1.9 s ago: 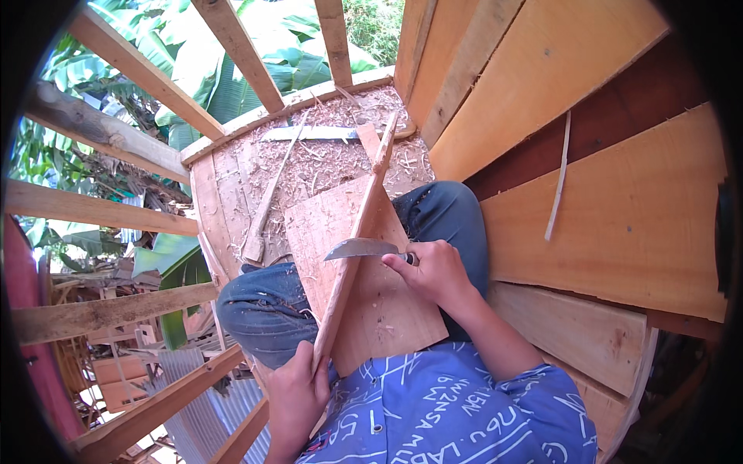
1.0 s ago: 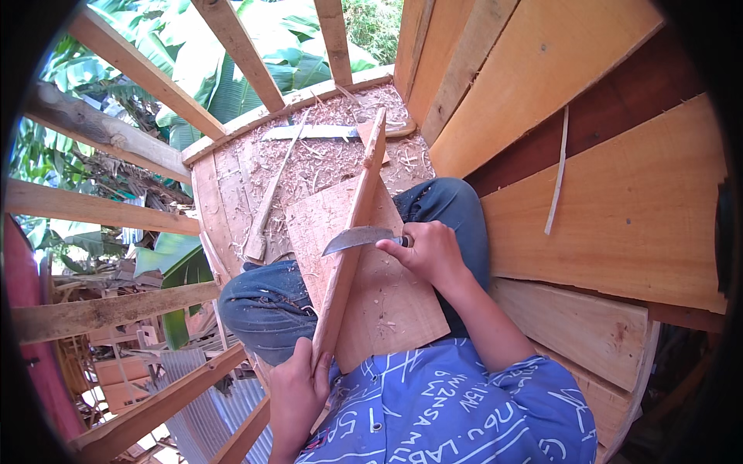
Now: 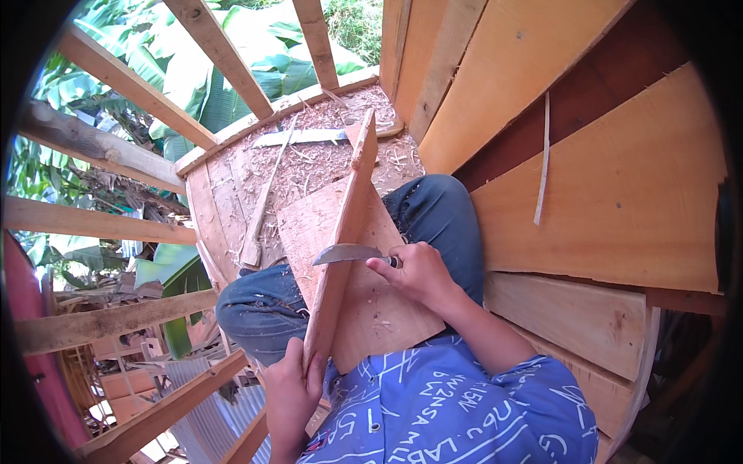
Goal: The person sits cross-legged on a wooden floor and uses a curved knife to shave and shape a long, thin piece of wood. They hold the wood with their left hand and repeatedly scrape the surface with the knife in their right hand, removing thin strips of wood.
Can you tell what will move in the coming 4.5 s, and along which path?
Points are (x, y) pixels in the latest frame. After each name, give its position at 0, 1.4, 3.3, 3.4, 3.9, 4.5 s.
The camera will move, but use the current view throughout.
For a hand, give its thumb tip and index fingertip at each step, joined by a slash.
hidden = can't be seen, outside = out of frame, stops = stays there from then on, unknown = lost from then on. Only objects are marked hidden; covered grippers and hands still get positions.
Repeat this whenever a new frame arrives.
curved knife: (363, 253) (358, 210) (346, 182) (347, 182) (344, 195) (344, 217)
long notched wooden plank: (342, 235) (334, 240) (326, 254) stops
right hand: (369, 262)/(401, 270) (353, 226)/(391, 227) (346, 190)/(386, 198) (346, 190)/(386, 199) (351, 209)/(373, 219) (371, 224)/(369, 228)

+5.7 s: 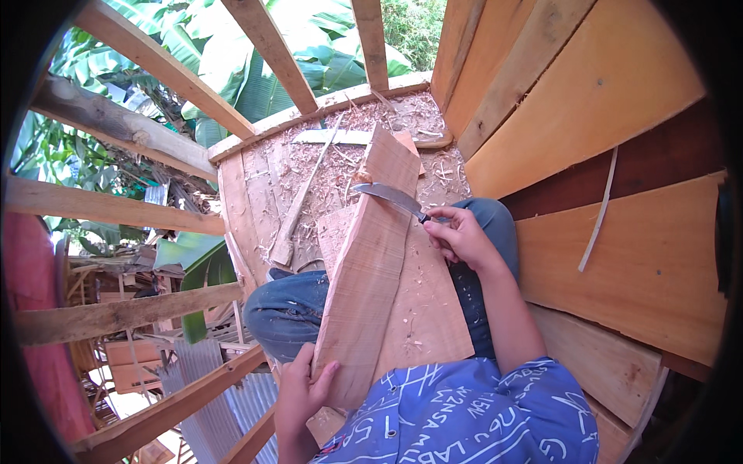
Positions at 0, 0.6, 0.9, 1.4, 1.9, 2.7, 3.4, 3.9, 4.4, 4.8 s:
curved knife: (404, 201) (399, 206) (385, 230) (399, 205) (372, 239) (455, 166) (401, 197) (383, 214) (393, 219) (377, 261)
left hand: (336, 365)/(327, 357) (334, 363)/(322, 357) (332, 362)/(320, 356) (330, 362)/(319, 355) (328, 364)/(317, 358) (328, 365)/(317, 359) (327, 366)/(316, 360) (328, 367)/(318, 357) (329, 366)/(318, 359) (324, 374)/(312, 371)
right hand: (420, 235)/(415, 232) (415, 234)/(411, 228) (410, 247)/(403, 240) (411, 238)/(409, 230) (398, 249)/(393, 237) (449, 195)/(443, 193) (410, 218)/(405, 223) (396, 234)/(389, 245) (408, 238)/(402, 252) (390, 285)/(397, 282)

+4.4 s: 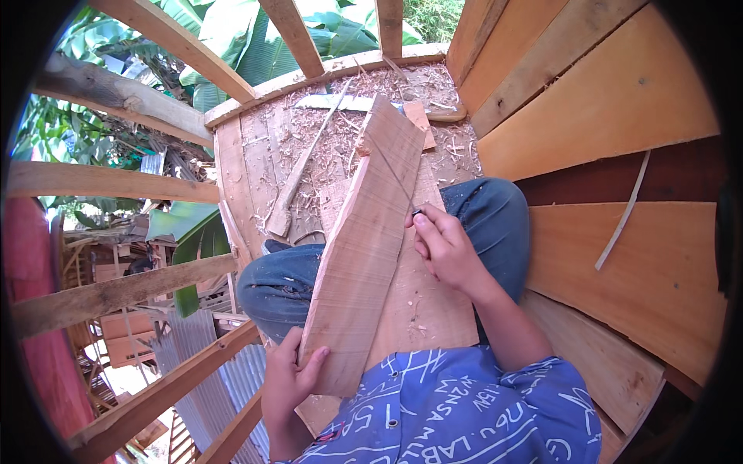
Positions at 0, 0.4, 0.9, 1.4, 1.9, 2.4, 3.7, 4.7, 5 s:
curved knife: (403, 193) (383, 238) (417, 265) (457, 298) (458, 286) (460, 244) (459, 199) (430, 254) (440, 264)
long notched wooden plank: (366, 240) (365, 245) (382, 253) (399, 262) (397, 261) (388, 253) (392, 245) stops
left hand: (327, 350)/(315, 341) (321, 358)/(309, 355) (330, 385)/(322, 344) (351, 385)/(350, 327) (354, 382)/(352, 325) (360, 375)/(352, 316) (360, 383)/(344, 317) stops
right hand: (419, 215)/(410, 229) (396, 264)/(403, 261) (421, 285)/(438, 283) (460, 311)/(485, 315) (455, 296)/(493, 298) (455, 252)/(504, 254) (482, 239)/(478, 240) (462, 286)/(459, 275) (455, 285)/(467, 276)

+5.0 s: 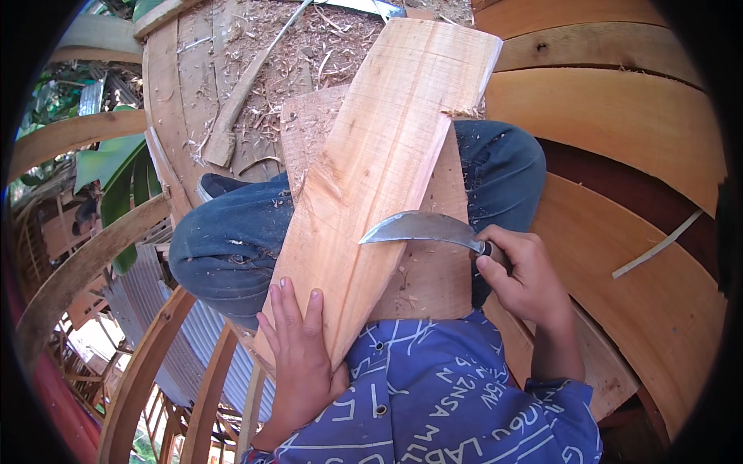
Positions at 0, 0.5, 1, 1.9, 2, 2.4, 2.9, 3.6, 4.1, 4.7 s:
curved knife: (447, 229) (453, 235) (460, 225) (479, 114) (477, 112) (492, 168) (476, 172) (496, 165) (477, 201) (411, 240)
long notched wooden plank: (373, 187) (376, 192) (372, 200) (360, 200) (358, 198) (376, 211) (373, 197) (379, 191) (372, 199) (369, 180)
left hand: (335, 361)/(315, 292) (344, 355)/(326, 286) (342, 347)/(330, 282) (346, 337)/(331, 274) (346, 337)/(330, 273) (346, 350)/(332, 287) (339, 356)/(324, 288) (330, 360)/(321, 291) (332, 359)/(322, 290) (314, 372)/(303, 292)
right hand: (468, 263)/(477, 247) (459, 256)/(510, 269) (461, 242)/(522, 247) (479, 135)/(537, 159) (477, 129)/(536, 152) (516, 217)/(510, 226) (490, 235)/(485, 236) (523, 215)/(512, 231) (512, 239)/(501, 244) (426, 262)/(447, 254)

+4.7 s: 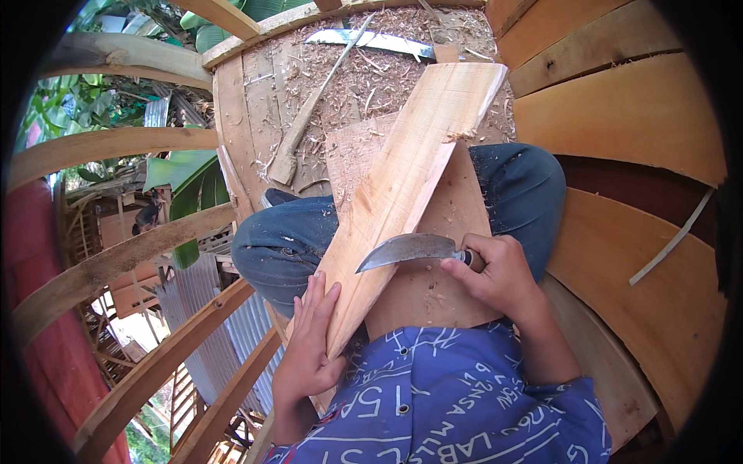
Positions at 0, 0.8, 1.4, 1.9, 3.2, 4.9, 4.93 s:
curved knife: (432, 247) (417, 243) (417, 231) (443, 255) (440, 215) (424, 137) (424, 133)
long notched wooden plank: (401, 197) (384, 185) (385, 182) (397, 189) (392, 189) (356, 176) (356, 176)
left hand: (338, 360)/(338, 286) (313, 359)/(320, 282) (320, 358)/(323, 280) (342, 355)/(338, 285) (342, 356)/(337, 282) (342, 347)/(326, 275) (342, 348)/(326, 276)
right hand: (443, 265)/(466, 263) (422, 259)/(458, 261) (424, 248)/(460, 253) (444, 271)/(489, 274) (443, 225)/(493, 243) (422, 145)/(477, 160) (424, 142)/(478, 158)

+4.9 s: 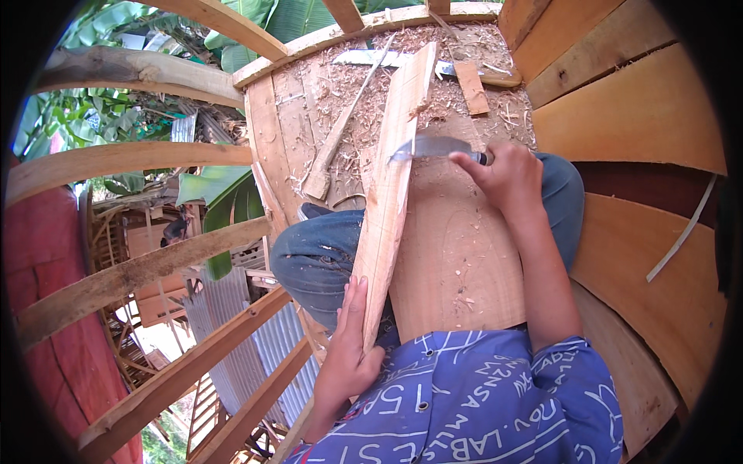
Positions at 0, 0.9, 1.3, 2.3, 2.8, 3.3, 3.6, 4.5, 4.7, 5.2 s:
curved knife: (450, 147) (450, 149) (456, 150) (460, 147) (438, 184) (450, 158) (426, 213) (453, 203) (440, 199) (415, 174)
left hand: (375, 352)/(362, 283) (344, 363)/(348, 289) (349, 362)/(352, 289) (352, 363)/(351, 289) (345, 360)/(348, 288) (347, 360)/(347, 288) (351, 360)/(348, 288) (333, 333)/(329, 296) stops
right hand: (451, 156)/(501, 170) (478, 195)/(464, 179) (476, 200)/(475, 177) (477, 200)/(470, 197) (469, 225)/(465, 218) (475, 202)/(468, 196) (462, 239)/(456, 223) (459, 221)/(479, 232) (443, 222)/(466, 231) (423, 194)/(459, 204)

